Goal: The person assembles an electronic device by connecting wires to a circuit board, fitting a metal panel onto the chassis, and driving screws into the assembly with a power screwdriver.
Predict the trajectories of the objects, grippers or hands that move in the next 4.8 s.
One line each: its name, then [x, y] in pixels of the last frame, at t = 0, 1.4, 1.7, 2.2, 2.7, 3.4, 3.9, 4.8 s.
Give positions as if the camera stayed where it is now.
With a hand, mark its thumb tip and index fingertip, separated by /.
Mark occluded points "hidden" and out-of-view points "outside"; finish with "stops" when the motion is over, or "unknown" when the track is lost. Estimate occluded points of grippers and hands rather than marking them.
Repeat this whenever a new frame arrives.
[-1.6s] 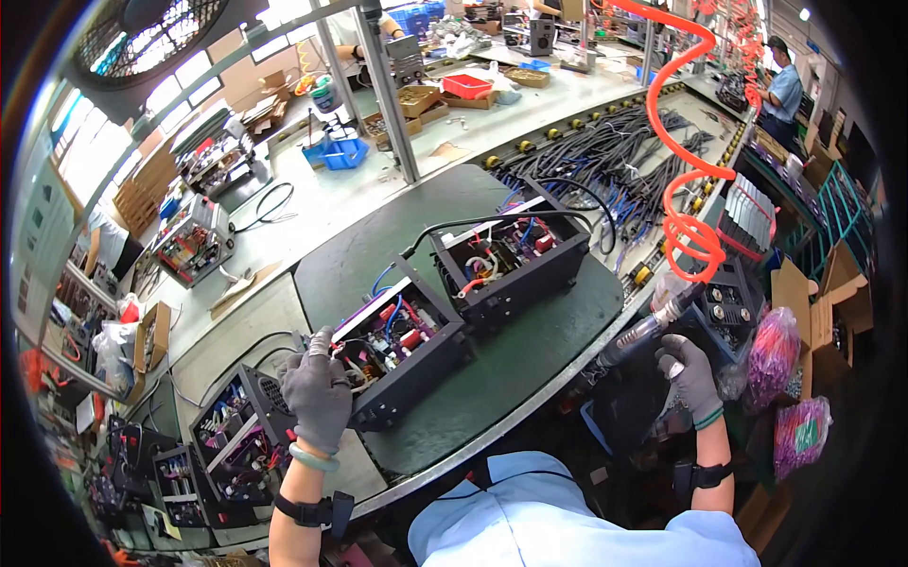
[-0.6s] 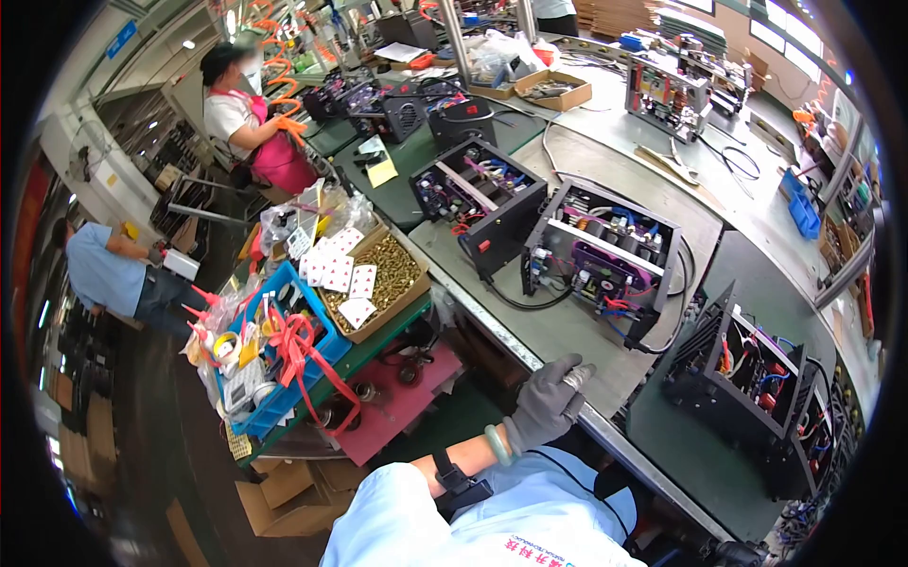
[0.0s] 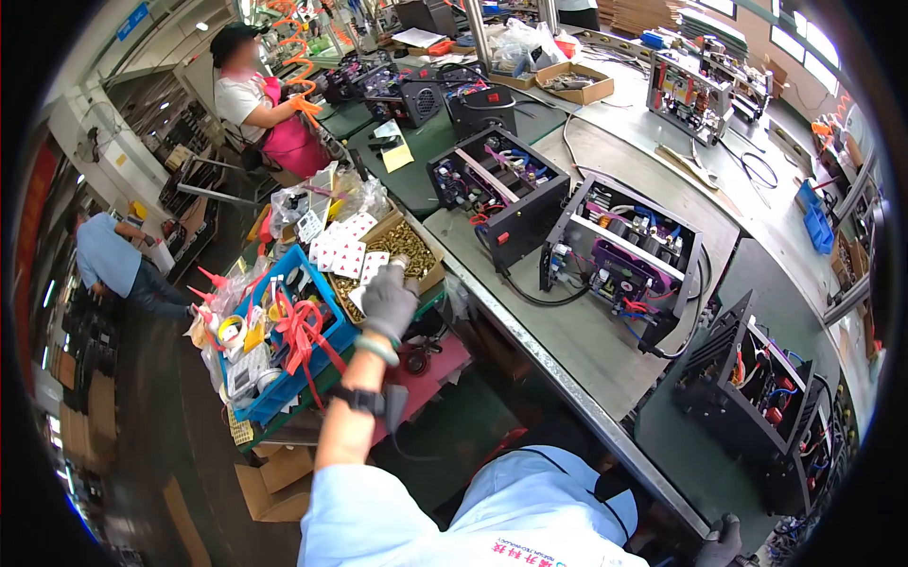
silver pneumatic screwdriver: hidden hidden hidden [786, 452] [809, 500] hidden hidden hidden
left hand: [419, 281]/[410, 263] [386, 250]/[388, 248] [473, 297]/[484, 303] [710, 406]/[705, 419] [735, 420]/[738, 440] [771, 339]/[770, 339] [754, 372]/[750, 363] [756, 378]/[743, 356]
right hand: [717, 528]/[726, 515] [757, 476]/[767, 452] [752, 408]/[754, 379] [795, 465]/[819, 429] [788, 522]/[822, 479] unknown

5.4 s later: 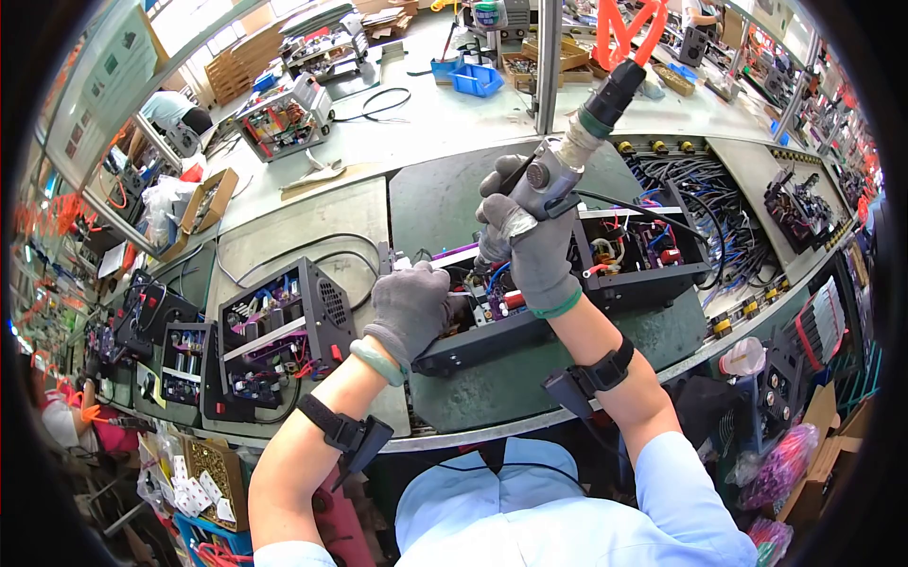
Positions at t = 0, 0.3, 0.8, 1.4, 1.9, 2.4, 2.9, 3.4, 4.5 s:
silver pneumatic screwdriver: [546, 181] [520, 185] [454, 182] [482, 191] [443, 192] [499, 198] [540, 368] [523, 394] [652, 287]
brass screw: hidden hidden hidden hidden hidden hidden hidden [414, 387] [481, 336]
left hand: [460, 301]/[435, 291] [450, 298]/[431, 291] [446, 296]/[431, 286] [442, 298]/[430, 291] [436, 295]/[428, 284] [366, 403]/[377, 385] [400, 385]/[415, 366] [389, 372]/[429, 380] [444, 321]/[433, 325]
right hand: [484, 201]/[496, 167] [463, 212]/[474, 181] [418, 221]/[421, 194] [431, 216]/[438, 187] [411, 228]/[414, 200] [417, 262]/[412, 191] [480, 408]/[500, 283] [491, 439]/[474, 322] [619, 311]/[628, 216]

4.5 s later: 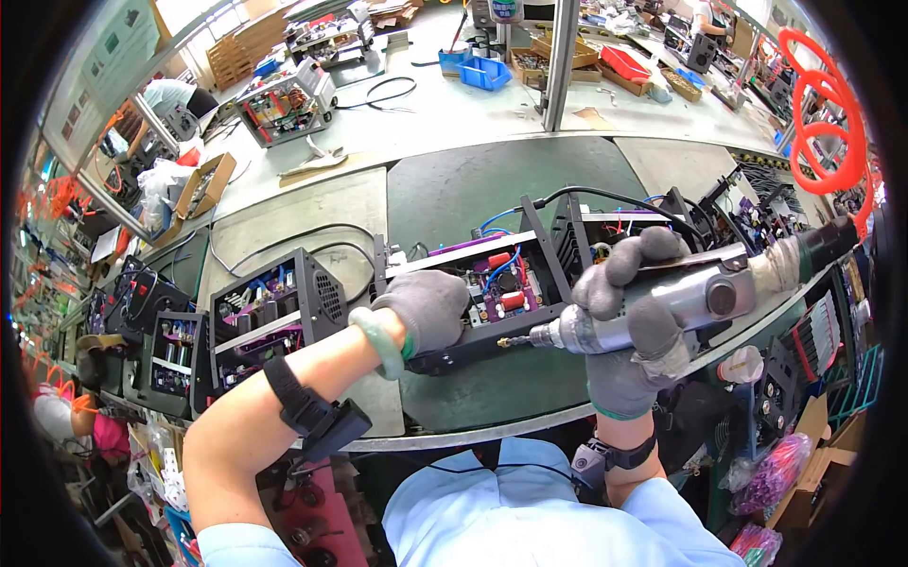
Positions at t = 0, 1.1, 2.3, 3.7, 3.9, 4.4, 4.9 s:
silver pneumatic screwdriver: [681, 298] [507, 273] [786, 379] [806, 345] [813, 343] [811, 343] [783, 236]
left hand: [449, 319]/[438, 323] [471, 319]/[459, 322] [588, 328]/[604, 339] [677, 275]/[676, 298] [650, 241]/[623, 230] [620, 259]/[605, 249] [631, 245]/[622, 244]
right hand: [650, 321]/[658, 223] [441, 297]/[453, 252] [756, 400]/[784, 306] [807, 338]/[811, 297] [818, 339]/[825, 299] [808, 331]/[817, 297] [752, 207]/[772, 198]

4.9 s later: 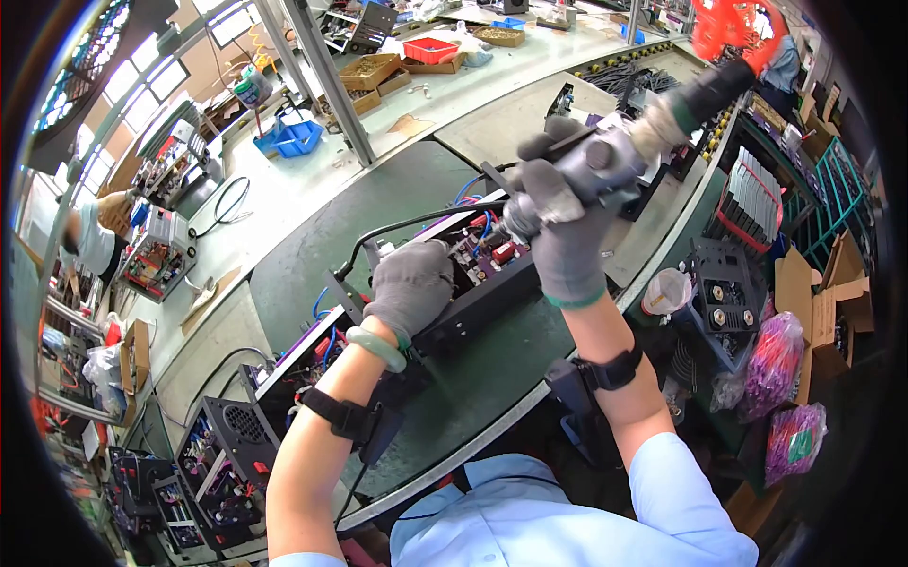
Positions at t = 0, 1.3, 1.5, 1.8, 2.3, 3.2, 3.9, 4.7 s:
silver pneumatic screwdriver: [596, 163] [431, 150] [521, 149] [601, 345] [560, 389] [645, 345] [656, 223] [546, 195]
brass screw: hidden hidden hidden hidden hidden [417, 335] [467, 268] hidden
left hand: [444, 262]/[437, 264] [370, 244]/[372, 226] [380, 339]/[395, 314] [433, 367]/[462, 370] [398, 362]/[443, 373] [396, 338]/[376, 329] [455, 286]/[447, 294] [449, 292]/[450, 301]
right hand: [522, 160]/[556, 124] [397, 182]/[401, 159] [428, 200]/[434, 125] [559, 377]/[561, 254] [531, 426]/[532, 287] [650, 366]/[682, 218] [637, 242]/[644, 142] [483, 217]/[497, 180]

